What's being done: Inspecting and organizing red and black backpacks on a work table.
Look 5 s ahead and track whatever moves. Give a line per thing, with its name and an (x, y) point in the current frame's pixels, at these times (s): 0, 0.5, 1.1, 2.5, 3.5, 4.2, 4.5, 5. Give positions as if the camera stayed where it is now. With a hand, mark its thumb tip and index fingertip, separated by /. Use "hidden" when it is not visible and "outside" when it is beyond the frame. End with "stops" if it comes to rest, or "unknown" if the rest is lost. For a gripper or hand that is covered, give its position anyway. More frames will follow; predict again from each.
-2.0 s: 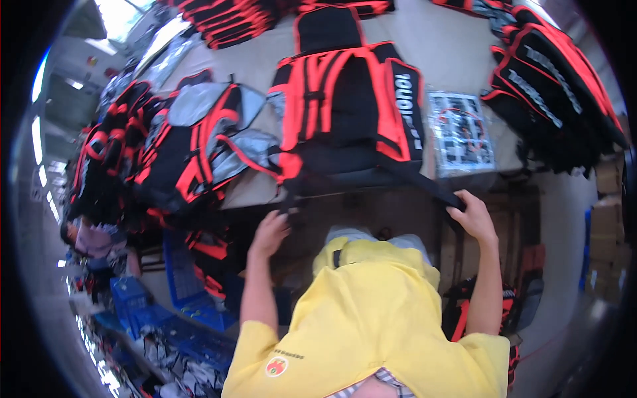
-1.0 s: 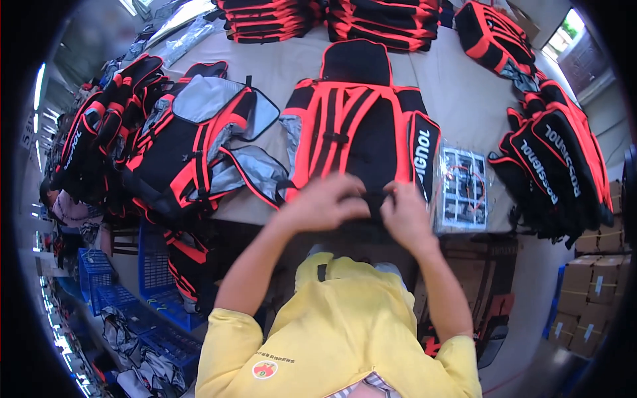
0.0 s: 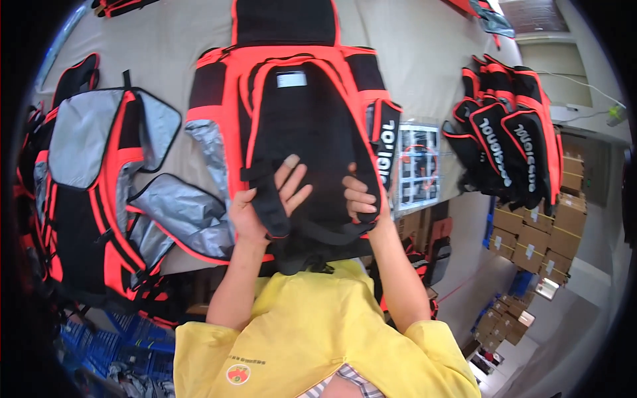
red and black backpack: (297, 149) (303, 147) (319, 144) (314, 143) (328, 136) (334, 123) (332, 126) (327, 129)
left hand: (251, 190)/(285, 156) (270, 189)/(268, 159) (273, 202)/(253, 195) (312, 202)/(266, 191) (318, 159)/(314, 134) (314, 161)/(311, 135) (339, 155)/(333, 140) (364, 169)/(345, 178)
right hand: (386, 167)/(355, 167) (331, 195)/(325, 191) (392, 187)/(395, 175) (392, 185)/(390, 181) (420, 230)/(414, 239) (418, 226)/(413, 223) (412, 224)/(407, 220) (411, 226)/(407, 222)

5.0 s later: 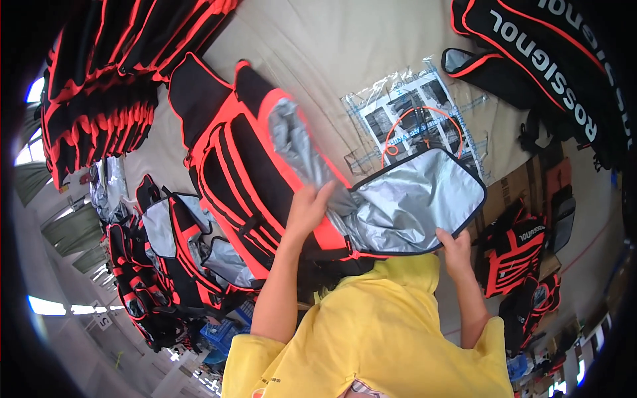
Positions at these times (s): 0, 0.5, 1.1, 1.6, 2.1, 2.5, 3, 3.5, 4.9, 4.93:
red and black backpack: (261, 179) (255, 183) (262, 181) (257, 185) (256, 179) (257, 184) (251, 200) (274, 195) (233, 210) (231, 210)
left hand: (333, 187)/(323, 201) (318, 194)/(323, 208) (295, 154)/(291, 164) (266, 166)/(268, 178) (315, 145)/(298, 151) (296, 152)/(305, 146) (302, 160)/(311, 152) (307, 282)/(294, 270) (272, 287)/(268, 281) (262, 285)/(255, 280)
right hand: (437, 231)/(436, 223) (438, 236)/(441, 222) (450, 226)/(452, 213) (450, 224)/(453, 211) (448, 225)/(449, 216) (443, 227)/(444, 217) (423, 211)/(424, 182) (326, 148)/(330, 136) (312, 275)/(289, 265) (313, 279)/(291, 268)

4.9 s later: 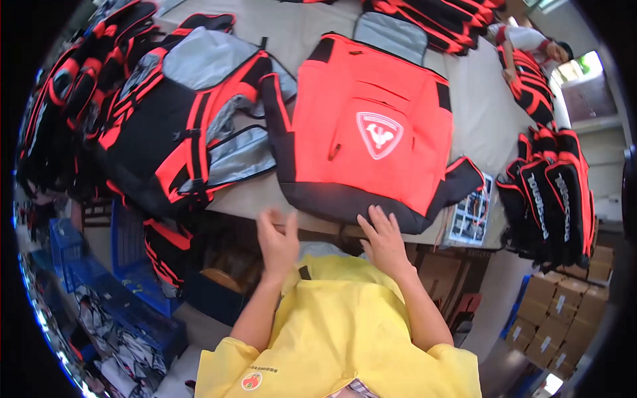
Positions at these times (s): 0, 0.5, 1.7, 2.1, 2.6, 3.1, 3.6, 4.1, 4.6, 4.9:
red and black backpack: (366, 127) (366, 134) (363, 131) (363, 123) (370, 140) (382, 143) (374, 128) (367, 128) (367, 122) (372, 124)
left hand: (296, 216)/(276, 207) (294, 190)/(263, 172) (301, 207)/(274, 187) (303, 214)/(278, 194) (305, 193)/(280, 179) (342, 185)/(330, 158) (364, 214)/(365, 191) (372, 217)/(373, 199) (371, 200)/(370, 181) (365, 198)/(366, 181)
right hand: (365, 243)/(361, 217) (536, 374)/(577, 360) (404, 240)/(407, 239) (363, 184)/(355, 158) (378, 261)/(371, 250) (371, 264)/(372, 255) (353, 168)/(347, 154) (373, 144)/(376, 141) (366, 177)/(370, 166) (361, 233)/(364, 214)

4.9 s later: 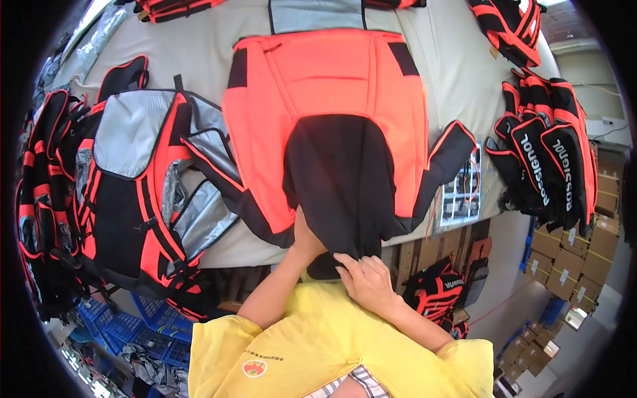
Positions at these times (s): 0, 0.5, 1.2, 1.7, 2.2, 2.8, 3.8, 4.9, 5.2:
red and black backpack: (328, 139) (326, 133) (318, 134) (322, 144) (332, 144) (328, 145) (321, 141) (337, 170) (332, 174)
left hand: (341, 223)/(338, 205) (362, 249)/(345, 239) (352, 270)/(339, 257) (268, 108)/(245, 94) (268, 115)/(247, 99) (268, 116)/(246, 99) (308, 88)/(288, 93) (319, 172)/(305, 181) (318, 172)/(303, 179)
right hand: (342, 272)/(340, 256) (325, 153)/(324, 146) (294, 143)/(294, 138) (349, 109)/(360, 92) (283, 76)/(286, 73) (407, 52)/(408, 53) (359, 125)/(378, 109) (357, 174)/(372, 178) (355, 174)/(370, 178)

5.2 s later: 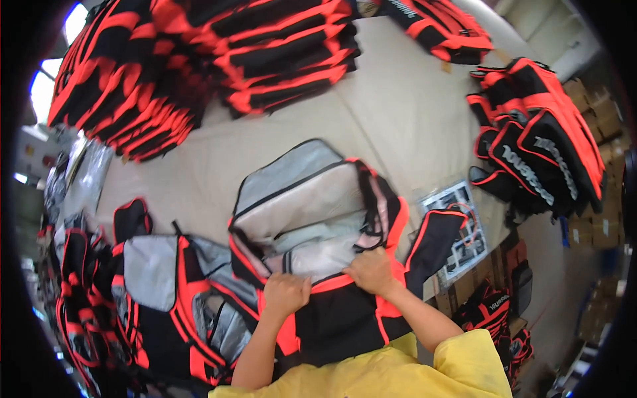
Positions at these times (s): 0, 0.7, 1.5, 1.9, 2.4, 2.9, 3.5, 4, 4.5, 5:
red and black backpack: (323, 277) (324, 273) (313, 254) (308, 247) (304, 247) (303, 247) (305, 247) (316, 249) (321, 244) (324, 244)
left hand: (311, 279)/(301, 287) (314, 274)/(304, 282) (283, 244)/(277, 241) (257, 225)/(246, 214) (261, 222)/(256, 216) (257, 217)/(254, 216) (252, 215)/(251, 216) (256, 213)/(255, 213) (214, 201)/(219, 198) (287, 210)/(277, 187)
right hand: (345, 271)/(360, 270) (345, 261)/(357, 261) (265, 215)/(268, 212) (264, 214)/(262, 212) (261, 211)/(264, 209) (258, 209)/(264, 207) (267, 213)/(269, 210) (268, 210)/(272, 205) (308, 348)/(288, 328) outside

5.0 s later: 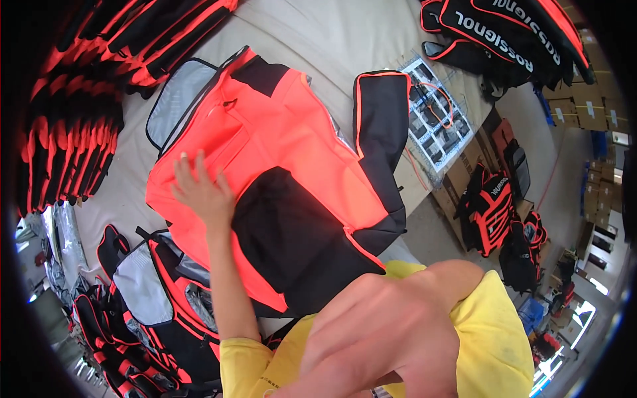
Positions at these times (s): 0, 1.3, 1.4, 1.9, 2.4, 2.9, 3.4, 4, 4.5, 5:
red and black backpack: (274, 184) (269, 178) (269, 175) (270, 182) (269, 183) (271, 233) (258, 234) (281, 203) hidden hidden
left hand: (219, 168)/(197, 150) (294, 172)/(271, 154) (293, 172)/(270, 154) (296, 174)/(274, 155) (290, 159)/(269, 143) (234, 294)/(222, 284) (280, 306)/(278, 295) (262, 289)/(257, 277) (474, 348)/(525, 198) (501, 110)/(485, 101)
right hand: outside (336, 127)/(334, 130) (338, 123)/(333, 132) (405, 159)/(404, 163) (396, 194)/(400, 191) (386, 282)/(372, 270) (338, 261)/(336, 258) (335, 245)/(331, 229) unknown

